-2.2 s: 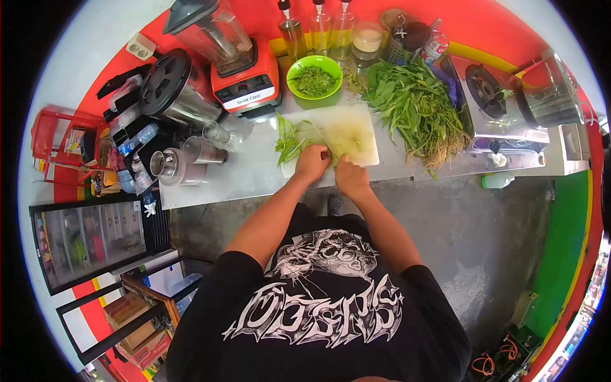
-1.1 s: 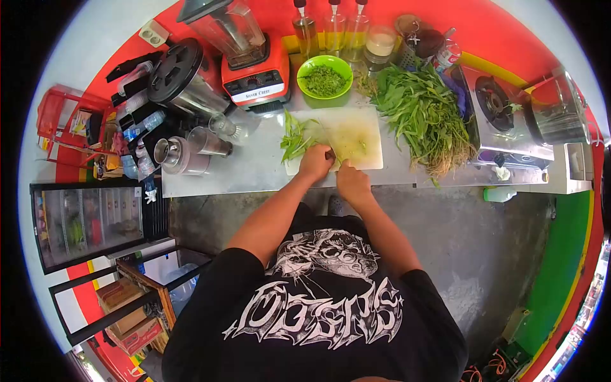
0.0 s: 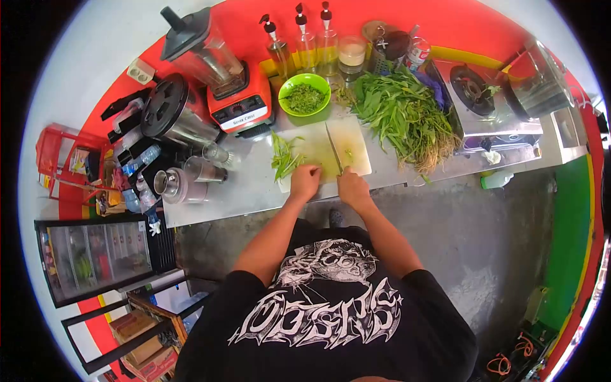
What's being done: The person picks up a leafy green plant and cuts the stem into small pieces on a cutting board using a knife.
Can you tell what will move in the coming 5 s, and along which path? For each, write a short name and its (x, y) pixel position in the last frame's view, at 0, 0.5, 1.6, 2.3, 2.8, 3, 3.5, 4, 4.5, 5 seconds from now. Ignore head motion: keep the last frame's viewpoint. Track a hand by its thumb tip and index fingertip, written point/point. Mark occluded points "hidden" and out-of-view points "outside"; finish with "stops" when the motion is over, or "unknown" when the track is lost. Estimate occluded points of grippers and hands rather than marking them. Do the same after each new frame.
thin green stem: (320, 170) (290, 171) (329, 165) stops
left hand: (319, 168)/(320, 167) (289, 170)/(288, 166) (327, 167)/(326, 164) stops

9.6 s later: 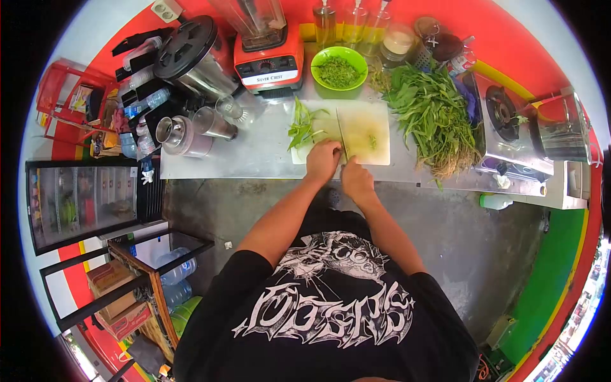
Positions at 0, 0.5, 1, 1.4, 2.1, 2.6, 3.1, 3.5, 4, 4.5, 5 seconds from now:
kitchen knife: (343, 141) (342, 138) (339, 135) (339, 135) (338, 142) (337, 139) (355, 138) (363, 137) (351, 139) stops
right hand: (348, 169)/(354, 164) (347, 165)/(355, 159) (341, 160)/(351, 157) (344, 163)/(351, 157) (342, 168)/(350, 162) (339, 163)/(350, 159) (353, 162)/(364, 162) (364, 156)/(373, 155) (354, 160)/(362, 160) stops

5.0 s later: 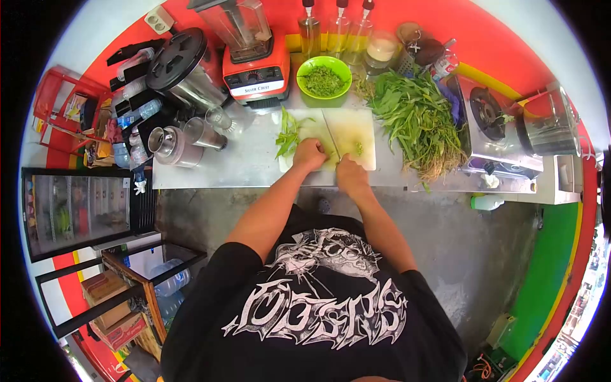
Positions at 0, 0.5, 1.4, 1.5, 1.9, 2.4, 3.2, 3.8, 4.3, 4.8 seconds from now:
kitchen knife: (334, 144) (332, 143) (330, 146) (329, 145) (329, 145) (328, 146) (328, 145) (327, 143) (347, 147) (358, 148)
thin green stem: hidden hidden hidden hidden hidden hidden hidden hidden (290, 151) (308, 146)
left hand: (327, 156)/(321, 152) (327, 156)/(320, 152) (327, 155)/(320, 150) (327, 155)/(320, 151) (326, 156)/(320, 151) (325, 155)/(320, 152) (325, 154)/(320, 151) (305, 148)/(307, 142) (293, 154)/(290, 148) (311, 146)/(309, 142)
right hand: (337, 163)/(347, 162) (338, 168)/(345, 164) (331, 168)/(342, 167) (333, 168)/(343, 166) (331, 166)/(342, 166) (331, 168)/(342, 169) (330, 167)/(339, 167) (327, 165)/(337, 163) (347, 165)/(356, 165) (356, 170)/(365, 170)

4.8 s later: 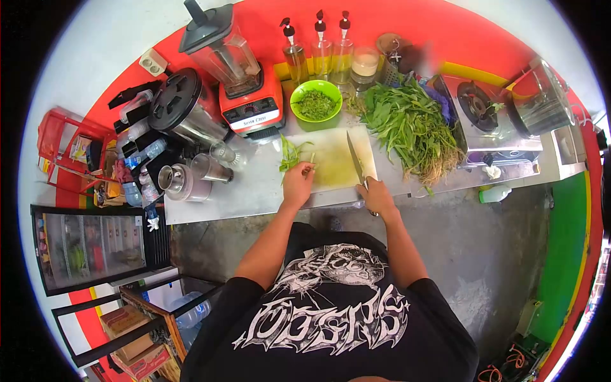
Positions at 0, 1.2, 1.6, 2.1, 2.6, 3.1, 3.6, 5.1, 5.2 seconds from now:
kitchen knife: (357, 164) (344, 164) (342, 163) (339, 162) (338, 164) (337, 165) (337, 166) (330, 166) (330, 167)
thin green stem: (310, 169) (341, 175) (339, 172) (340, 176) (341, 173) (341, 175) (339, 174) (335, 176) (334, 176)
left hand: (313, 168)/(310, 165) (335, 175)/(340, 172) (334, 175)/(338, 169) (334, 175)/(337, 170) (333, 176)/(337, 170) (333, 174)/(336, 169) (333, 175)/(333, 171) (328, 177)/(329, 175) (328, 177)/(329, 175)
right hand: (359, 185)/(368, 184) (347, 184)/(356, 181) (347, 183)/(356, 180) (344, 181)/(354, 179) (344, 187)/(353, 182) (348, 187)/(352, 182) (346, 190)/(350, 186) (343, 193)/(348, 185) (344, 191)/(348, 182)

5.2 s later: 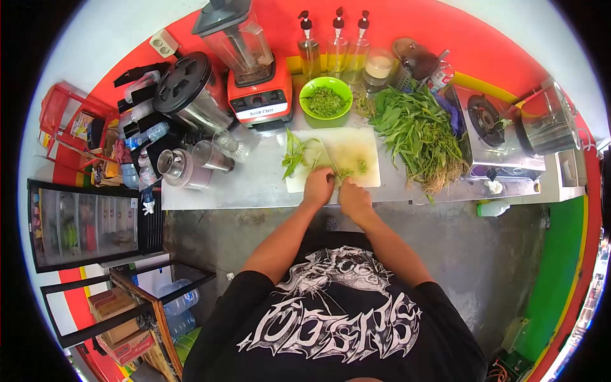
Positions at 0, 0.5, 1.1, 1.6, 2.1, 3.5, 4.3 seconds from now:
kitchen knife: (334, 166) (333, 170) (330, 166) (330, 169) (328, 170) (350, 159) (347, 165)
thin green stem: (337, 176) (336, 176) (332, 180) (325, 182) (327, 183) (343, 172) (341, 172)
left hand: (331, 176)/(332, 174) (330, 176)/(331, 174) (324, 185)/(329, 180) (321, 185)/(324, 180) (325, 182)/(323, 181) (342, 173)/(341, 170) (342, 173)/(338, 168)
right hand: (346, 192)/(350, 183) (340, 195)/(348, 188) (335, 190)/(344, 188) (334, 191)/(343, 187) (331, 192)/(342, 190) (350, 182)/(359, 182) (355, 191)/(360, 184)

